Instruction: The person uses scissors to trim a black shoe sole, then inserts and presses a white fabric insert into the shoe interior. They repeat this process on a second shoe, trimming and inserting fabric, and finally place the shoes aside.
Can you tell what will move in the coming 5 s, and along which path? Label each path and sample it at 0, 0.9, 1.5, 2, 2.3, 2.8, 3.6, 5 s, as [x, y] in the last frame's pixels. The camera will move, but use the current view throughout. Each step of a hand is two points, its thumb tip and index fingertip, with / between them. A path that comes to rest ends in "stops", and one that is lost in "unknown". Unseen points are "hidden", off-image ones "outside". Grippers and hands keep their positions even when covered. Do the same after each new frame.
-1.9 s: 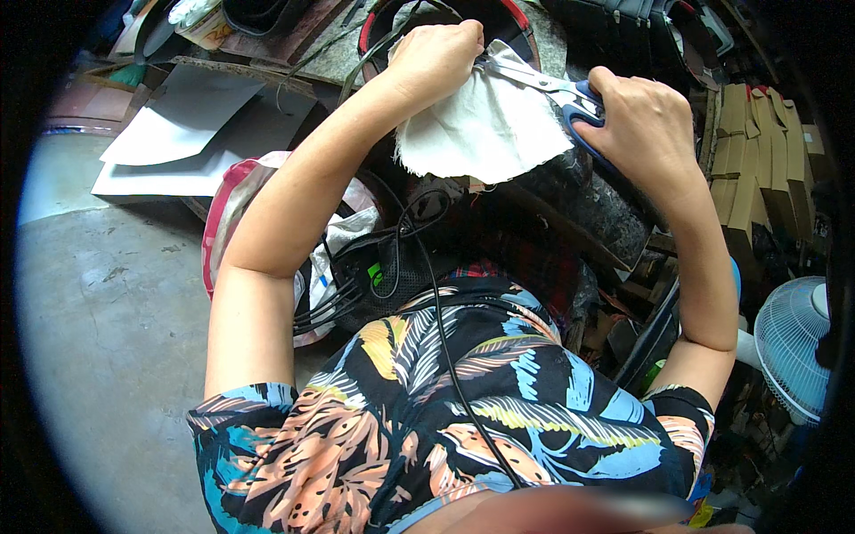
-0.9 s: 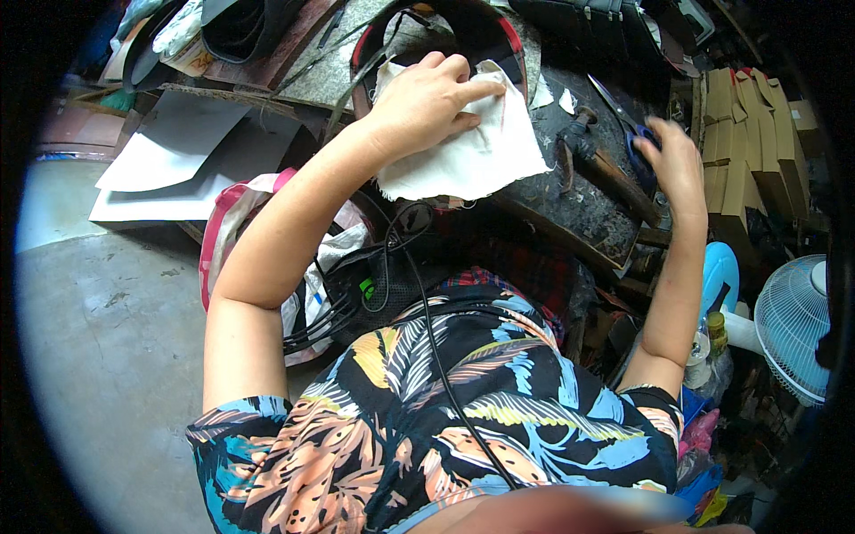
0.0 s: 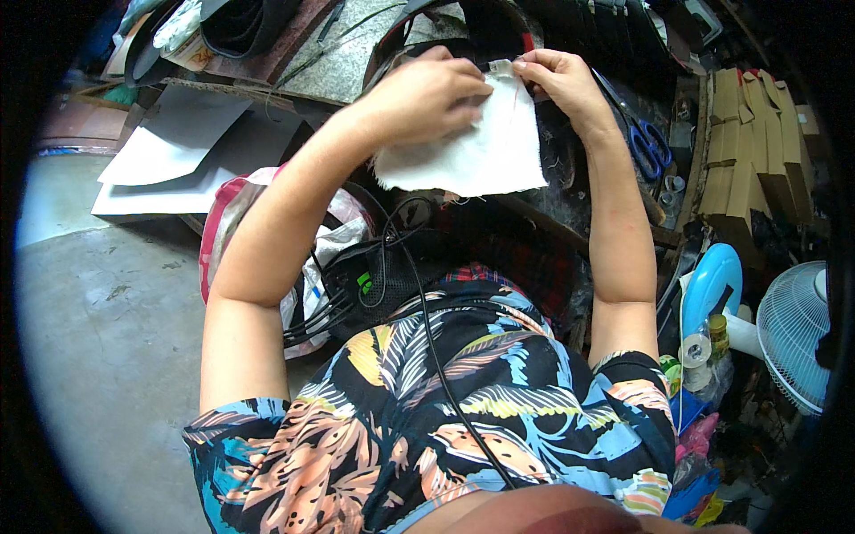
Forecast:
white fabric insert: [465, 144] [455, 142] [467, 143] [485, 148] [488, 151] [478, 151] [477, 152] [492, 155]
left hand: [474, 110]/[482, 86] [476, 73]/[481, 73] [480, 91]/[485, 77] [484, 101]/[508, 74] [501, 93]/[506, 54] [502, 85]/[485, 56] [478, 82]/[488, 64] [496, 116]/[516, 106]
right hand: [514, 68]/[509, 67] [491, 73]/[491, 67] [526, 66]/[532, 69] [533, 61]/[525, 53] [525, 76]/[535, 51] [537, 78]/[522, 64] [514, 80]/[515, 70] [501, 56]/[497, 47]

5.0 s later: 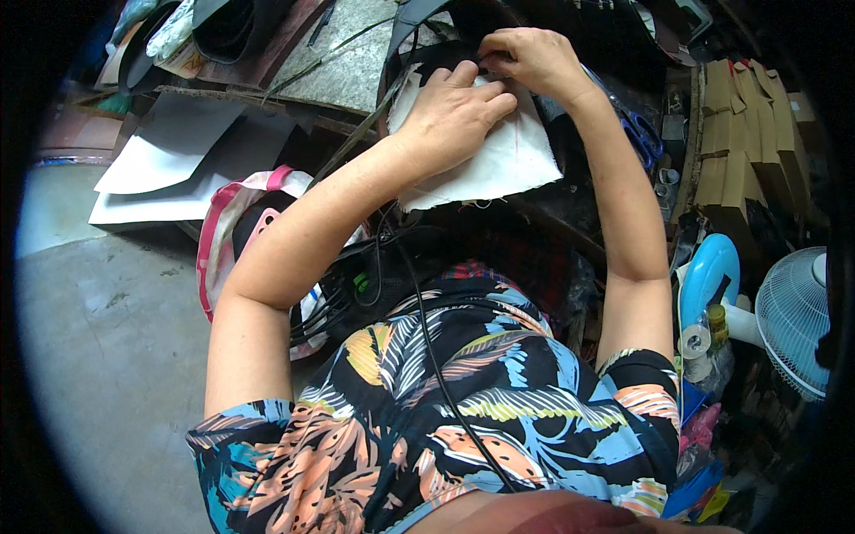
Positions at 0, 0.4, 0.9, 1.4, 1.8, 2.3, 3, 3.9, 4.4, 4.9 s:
white fabric insert: [485, 154] [483, 148] [480, 134] [474, 134] [484, 133] [468, 135] [464, 136] [462, 136] [461, 143] [468, 145]
black shoe upper with red trim: [457, 32] [467, 30] [469, 20] [462, 19] [469, 22] [493, 39] [492, 38] [490, 37] [494, 41] [464, 25]
left hand: [488, 114]/[507, 105] [480, 99]/[502, 89] [497, 60]/[494, 46] [494, 57]/[487, 44] [500, 71]/[496, 46] [479, 52]/[477, 53] [485, 52]/[485, 42] [479, 55]/[479, 49] [483, 58]/[483, 51] [487, 69]/[487, 56]
right hand: [491, 57]/[487, 49] [513, 82]/[533, 82] [504, 79]/[519, 71] [523, 69]/[533, 69] [529, 65]/[535, 50] [501, 106]/[489, 86] [496, 107]/[487, 88] [498, 108]/[486, 84] [497, 107]/[489, 83] [495, 110]/[492, 86]

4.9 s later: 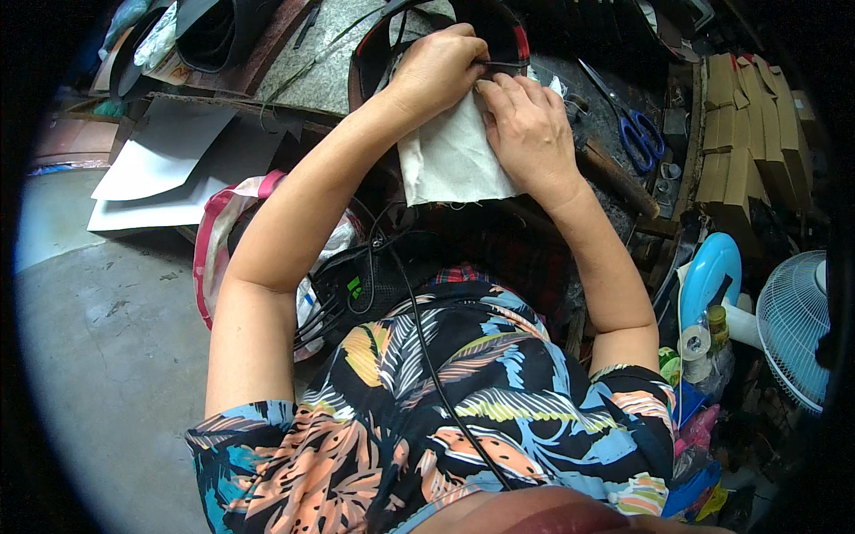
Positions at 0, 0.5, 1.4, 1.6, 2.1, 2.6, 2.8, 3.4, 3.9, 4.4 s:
white fabric insert: [461, 147] [470, 144] [468, 150] [468, 150] [472, 144] [458, 146] [458, 144] [465, 140] [480, 147] [476, 150]
black shoe upper with red trim: [454, 21] [454, 23] [448, 30] [447, 31] [455, 24] [491, 39] [481, 41] [490, 38] [463, 26] [456, 28]
left hand: [480, 67]/[480, 53] [482, 74]/[494, 55] [478, 85]/[477, 68] [477, 84]/[479, 71] [481, 70]/[476, 58] [471, 59]/[473, 50] [471, 46]/[467, 40] [482, 54]/[482, 51] [476, 76]/[471, 59] [473, 85]/[480, 70]
right hand: [488, 110]/[485, 85] [527, 78]/[510, 48] [496, 57]/[496, 52] [492, 63]/[494, 56] [503, 68]/[506, 49] [491, 113]/[487, 99] [491, 111]/[488, 99] [494, 78]/[503, 50] [490, 71]/[485, 55] [489, 60]/[488, 58]

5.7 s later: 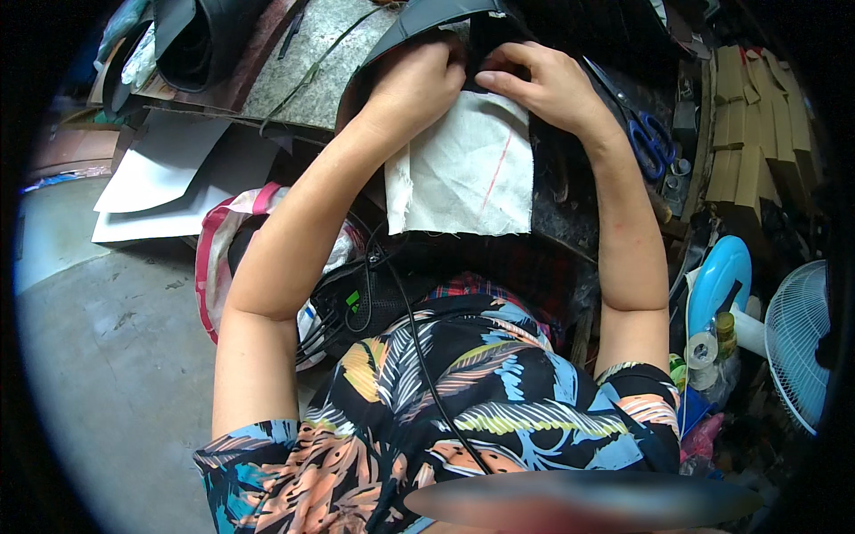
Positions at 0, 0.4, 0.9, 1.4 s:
white fabric insert: [461, 164] [460, 166] [471, 159] [485, 148]
left hand: [463, 65]/[454, 52] [477, 81]/[476, 54] [473, 71]/[472, 63] [472, 59]/[465, 53]
right hand: [487, 81]/[494, 66] [485, 84]/[486, 66] [490, 71]/[486, 63] [529, 84]/[544, 31]

